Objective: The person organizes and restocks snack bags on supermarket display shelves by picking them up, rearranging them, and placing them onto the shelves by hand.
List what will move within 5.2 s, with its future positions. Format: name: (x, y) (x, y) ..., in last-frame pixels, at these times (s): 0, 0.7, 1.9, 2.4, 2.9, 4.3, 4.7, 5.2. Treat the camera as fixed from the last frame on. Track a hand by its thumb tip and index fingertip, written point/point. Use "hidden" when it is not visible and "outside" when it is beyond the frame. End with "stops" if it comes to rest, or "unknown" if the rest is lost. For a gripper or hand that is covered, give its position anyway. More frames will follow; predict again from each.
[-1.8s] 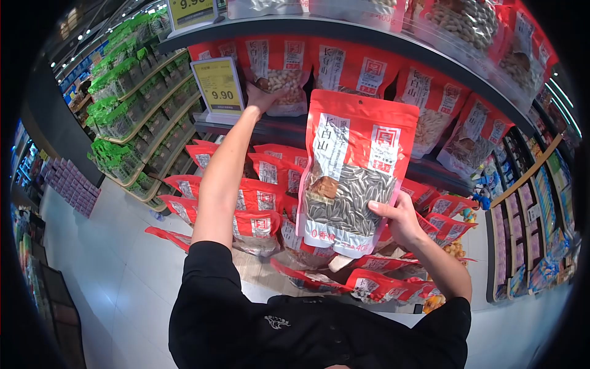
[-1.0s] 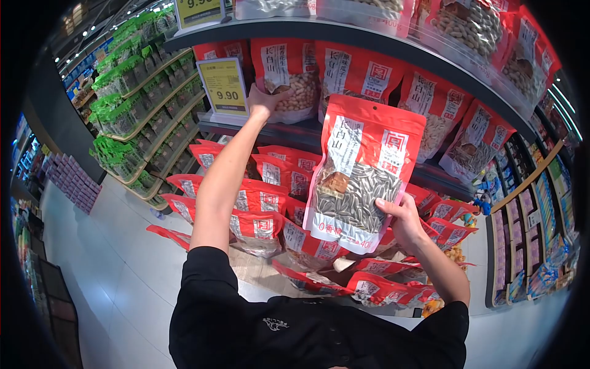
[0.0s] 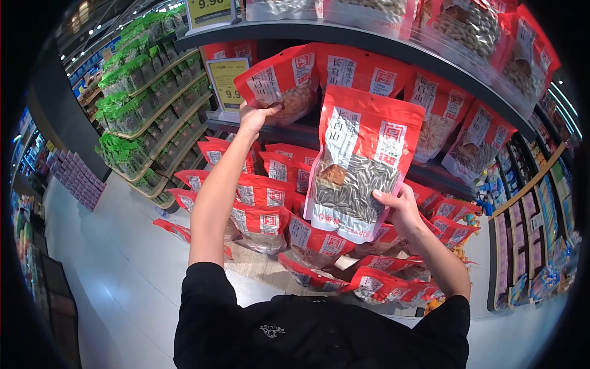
red bag of striped sunflower seeds: (362, 163) (359, 157) (349, 153) (324, 137) (287, 103) (277, 80) (281, 77) (283, 78)
red bag of peanuts: (283, 86) (277, 100) (153, 247) (235, 294) (249, 282) stops
left hand: (280, 108)/(272, 98) (269, 115)/(261, 108) (172, 279)/(150, 249) (228, 294)/(221, 289) (247, 294)/(236, 284) stops
right hand: (376, 194)/(372, 182) (372, 179)/(369, 169) (372, 182)/(367, 171) (346, 161)/(342, 153) (297, 106)/(299, 109) (292, 81)/(306, 82) (293, 84)/(308, 70) (296, 90)/(315, 76)

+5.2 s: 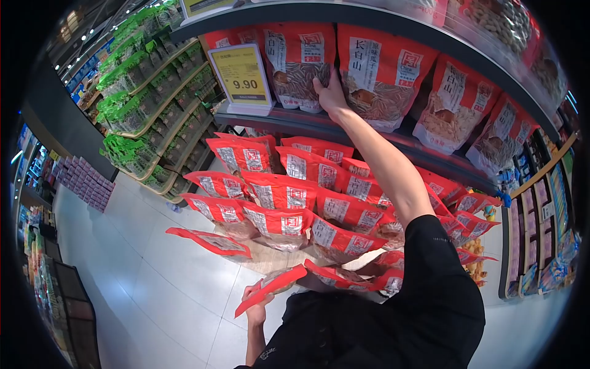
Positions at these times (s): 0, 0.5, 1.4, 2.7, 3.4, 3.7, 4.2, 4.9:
red bag of peanuts: (271, 288) (266, 285) (270, 279) (259, 259) (241, 253) (245, 255) (270, 263) (270, 263)
left hand: (273, 297)/(261, 288) (269, 295)/(261, 286) (274, 291)/(260, 278) (258, 267)/(261, 255) (171, 260)/(178, 260) (150, 111)/(155, 107) (206, 60)/(208, 62) (230, 70)/(236, 69)
right hand: (312, 78)/(332, 62) (315, 81)/(339, 69) (300, 121)/(305, 96) (280, 267)/(275, 259) (281, 283)/(271, 261) (284, 285)/(272, 258) (329, 289)/(327, 255) (432, 267)/(433, 261)

